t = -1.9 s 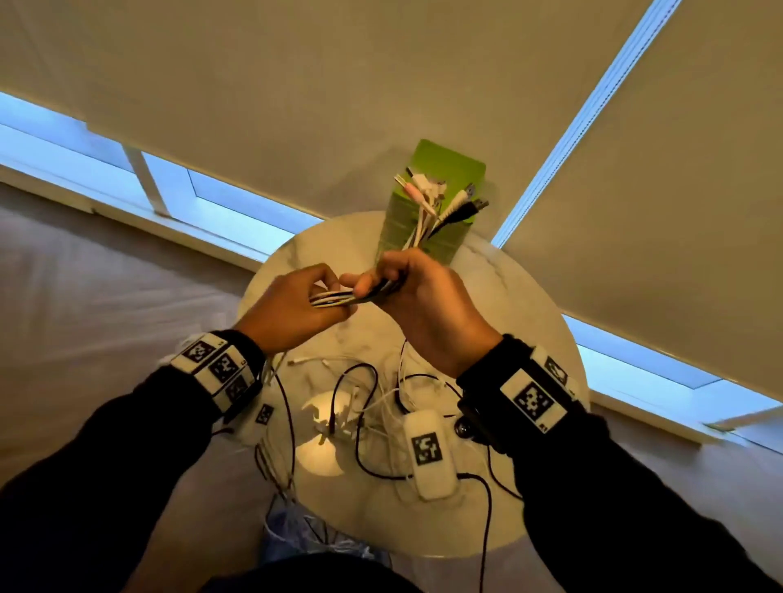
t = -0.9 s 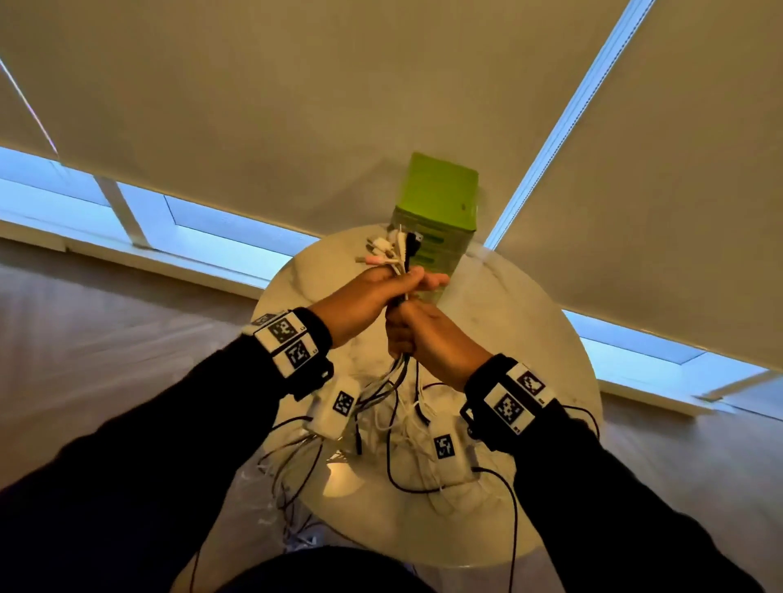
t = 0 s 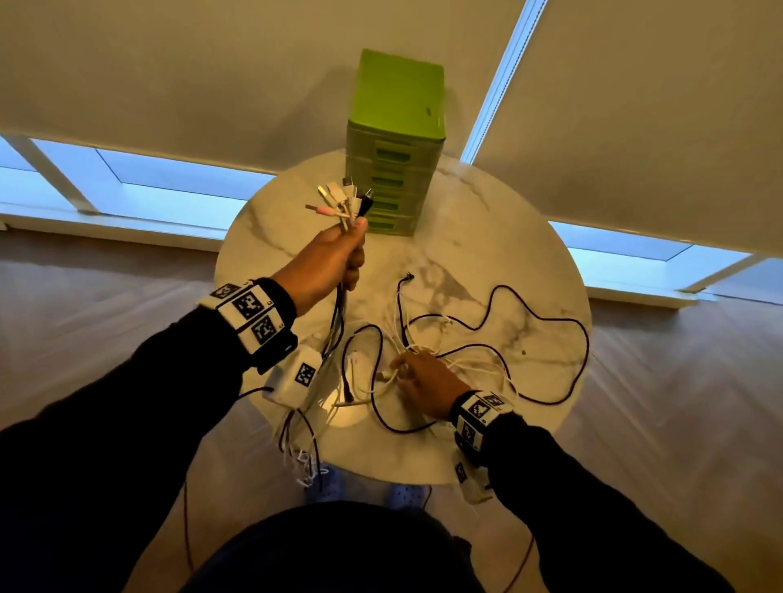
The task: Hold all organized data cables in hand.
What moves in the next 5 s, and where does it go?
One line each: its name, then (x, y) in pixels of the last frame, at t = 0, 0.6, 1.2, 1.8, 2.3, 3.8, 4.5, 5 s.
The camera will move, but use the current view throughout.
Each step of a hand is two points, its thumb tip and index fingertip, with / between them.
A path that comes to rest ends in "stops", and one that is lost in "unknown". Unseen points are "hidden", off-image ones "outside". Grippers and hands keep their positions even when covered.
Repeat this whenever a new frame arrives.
bundle of data cables: (341, 297) (347, 320) (343, 341) (351, 309) (366, 307) (375, 291) (338, 252) (284, 213)
white data cable: (398, 361) (418, 350) (392, 353) (448, 273) (428, 306) (446, 316) (434, 295) (433, 266)
black data cable: (499, 291) (499, 291) (499, 291) (459, 305) (501, 280) (525, 280) (544, 271) (544, 271)
left hand: (363, 218)/(354, 244) (364, 254)/(360, 276) (352, 287)/(352, 313) (375, 257)/(367, 278) (405, 265)/(402, 285) (406, 233)/(407, 241) (350, 169)/(376, 186) (241, 90)/(271, 130)
right hand: (400, 382)/(395, 369) (423, 346)/(426, 348) (379, 369)/(379, 362) (417, 258)/(419, 256) (401, 280)/(405, 270) (404, 258)/(390, 259) (374, 321)/(394, 346) (414, 291)/(422, 322)

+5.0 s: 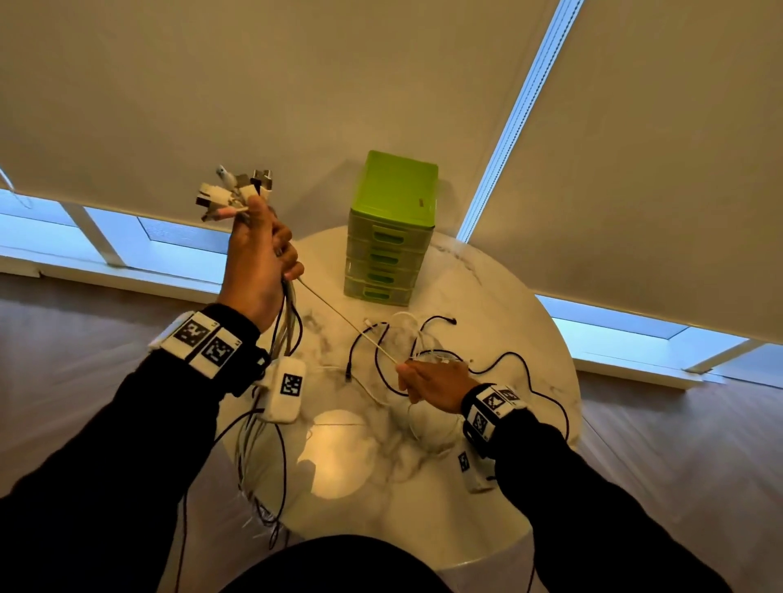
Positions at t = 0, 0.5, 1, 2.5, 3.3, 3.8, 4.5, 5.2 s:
bundle of data cables: (279, 291) (339, 337) (311, 326) (289, 311) (286, 317) (288, 338) (263, 327) (294, 329)
white data cable: (385, 352) (379, 337) (367, 362) (362, 369) (373, 351) (323, 343) (357, 334) (354, 342)
black data cable: (502, 356) (487, 361) (470, 368) (444, 368) (441, 361) (387, 383) (387, 374) (389, 376)
left hand: (256, 196)/(276, 225) (359, 288)/(366, 313) (335, 267)/(349, 277) (317, 258)/(327, 275) (311, 261)/(324, 276) (319, 289)/(325, 313) (284, 275)/(298, 261) (320, 270)/(328, 281)
right hand: (397, 362)/(404, 392) (377, 312)/(372, 328) (352, 371)/(367, 394) (360, 401)/(368, 403) (388, 343)/(388, 367) (329, 317)/(325, 324) (371, 347)/(379, 363) (345, 366)/(341, 339)

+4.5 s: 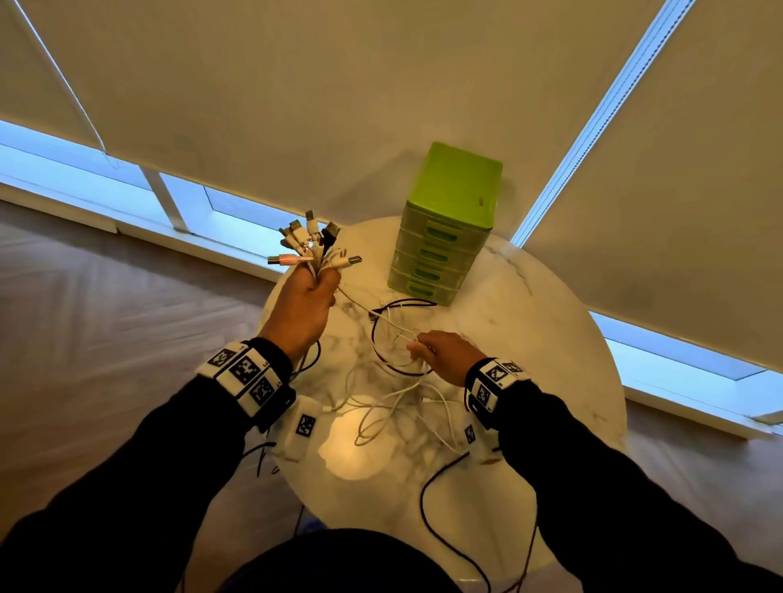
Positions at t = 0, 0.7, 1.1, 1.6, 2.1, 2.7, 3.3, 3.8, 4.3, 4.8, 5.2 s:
bundle of data cables: (308, 312) (338, 317) (242, 313) (169, 350) (135, 343) (162, 344) (192, 364) (156, 350) (241, 344) (264, 361) (281, 305)
white data cable: (398, 330) (395, 339) (351, 288) (229, 360) (248, 363) (232, 360) (225, 399) (221, 382) hidden hidden hidden
black data cable: (422, 374) (426, 379) (403, 387) (405, 355) stops
left hand: (335, 262)/(350, 249) (371, 261)/(377, 274) (249, 241)/(259, 237) (180, 290)/(202, 294) (136, 265)/(160, 265) (182, 266)/(202, 259) (220, 307)/(239, 283) (165, 272)/(168, 301) (267, 293)/(263, 309) (299, 411)/(321, 390) (280, 332)/(269, 341)
right hand: (410, 344)/(415, 362) (383, 362)/(382, 334) (365, 299)/(354, 308) (216, 400)/(227, 336) (240, 413)/(248, 412) (237, 362)/(239, 378) (193, 395)/(222, 331) (255, 439)/(291, 360) (230, 345)/(222, 345) (246, 314)/(260, 320) (275, 261)/(282, 275)

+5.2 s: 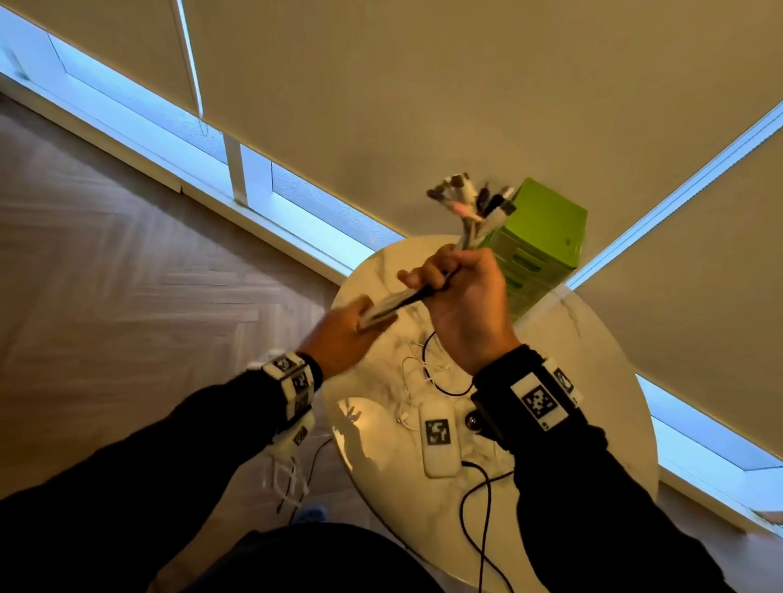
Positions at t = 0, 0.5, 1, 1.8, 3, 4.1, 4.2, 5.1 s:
bundle of data cables: (416, 295) (459, 344) (464, 390) (443, 366) (482, 386) (488, 342) (486, 341) (460, 317)
white data cable: hidden hidden (504, 416) (504, 416) (562, 397) (585, 369) (596, 365) (565, 407)
left hand: (394, 319)/(377, 324) (438, 309)/(452, 307) (522, 360)/(508, 403) (479, 326)/(465, 345) (513, 370)/(502, 396) (531, 308)/(520, 327) (529, 305)/(518, 321) (478, 249)/(484, 272)
right hand: (446, 256)/(449, 269) (463, 315)/(465, 313) (408, 405)/(413, 417) (502, 454)/(539, 458) (539, 364)/(532, 358) (524, 352)/(513, 358) (543, 342)/(528, 356) (513, 411)/(514, 426)

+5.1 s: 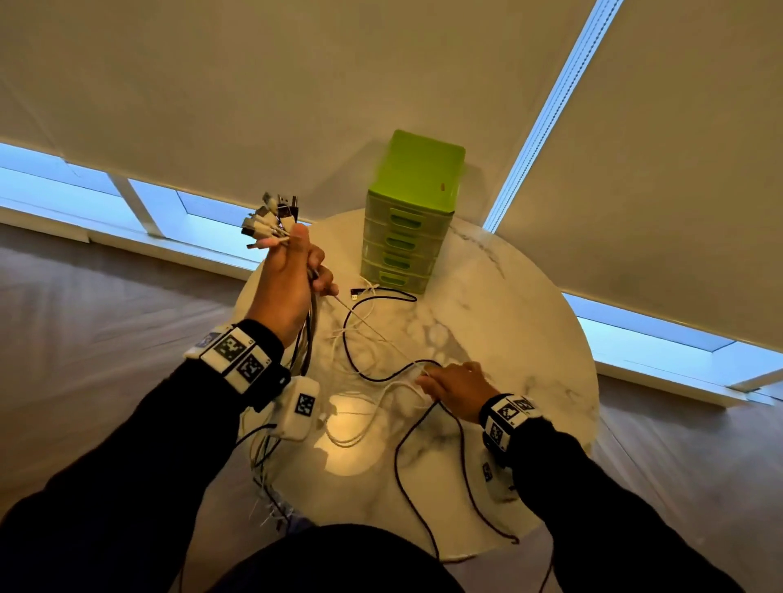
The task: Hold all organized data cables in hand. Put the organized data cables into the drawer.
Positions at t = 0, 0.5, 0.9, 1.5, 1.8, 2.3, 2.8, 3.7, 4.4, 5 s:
bundle of data cables: (302, 303) (330, 315) (311, 299) (363, 325) (310, 296) (333, 297) (349, 306) (357, 320) (106, 326) outside
white data cable: (394, 373) (394, 383) (405, 385) (392, 355) (408, 359) (436, 336) (401, 335) (404, 342) (208, 302) (86, 373)
left hand: (299, 226)/(311, 249) (355, 256)/(354, 289) (332, 232)/(335, 262) (395, 280)/(398, 308) (334, 225)/(339, 242) (366, 237)/(367, 271) (387, 259)/(389, 289) (407, 275)/(410, 292) (89, 245)/(112, 254) outside
right hand: (418, 377)/(424, 390) (419, 308)/(419, 330) (438, 373)/(463, 402) (390, 336)/(389, 355) (409, 376)/(431, 403) (447, 295)/(452, 330) (390, 341)/(405, 363) (383, 322)/(385, 323) (238, 319)/(229, 323) (72, 385)/(64, 384)

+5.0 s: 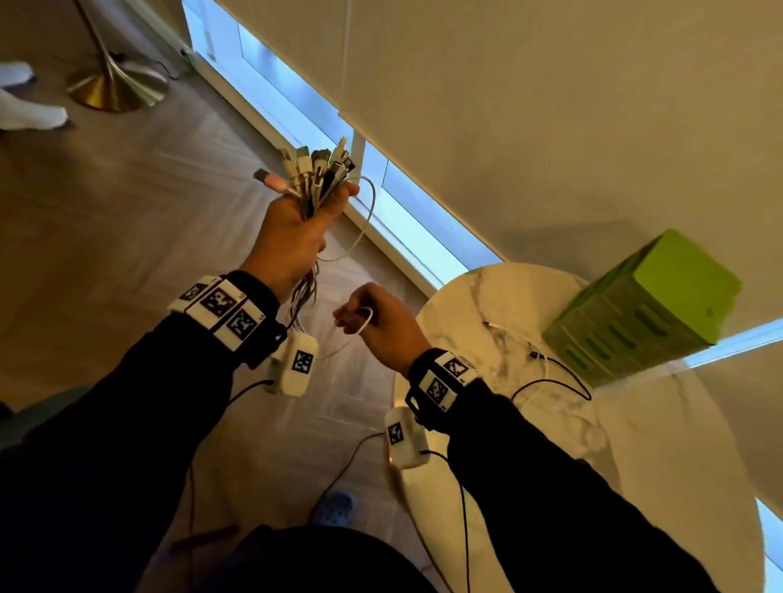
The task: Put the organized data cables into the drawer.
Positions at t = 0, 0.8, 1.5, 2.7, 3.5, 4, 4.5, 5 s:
bundle of data cables: (307, 257) (352, 303) (417, 300) (429, 286) (465, 365) (461, 349) (478, 327) (474, 329)
white data cable: (367, 314) (426, 317) hidden hidden hidden hidden hidden hidden
white data cable: (536, 355) (536, 355) (536, 355) (536, 355) (536, 355) (536, 355) (518, 426) (524, 408)
left hand: (342, 184)/(354, 186) (389, 237)/(401, 254) (459, 257)/(449, 287) (387, 362)/(385, 349) (505, 321)/(512, 354) (505, 301)/(493, 314) (509, 315)/(504, 326) (507, 321)/(494, 326)
right hand: (351, 316)/(349, 313) (442, 280)/(428, 289) (401, 288)/(387, 284) (454, 238)/(461, 255) (439, 368)/(440, 384) (405, 382)/(423, 390) (504, 351)/(511, 336) (553, 331)/(548, 314)

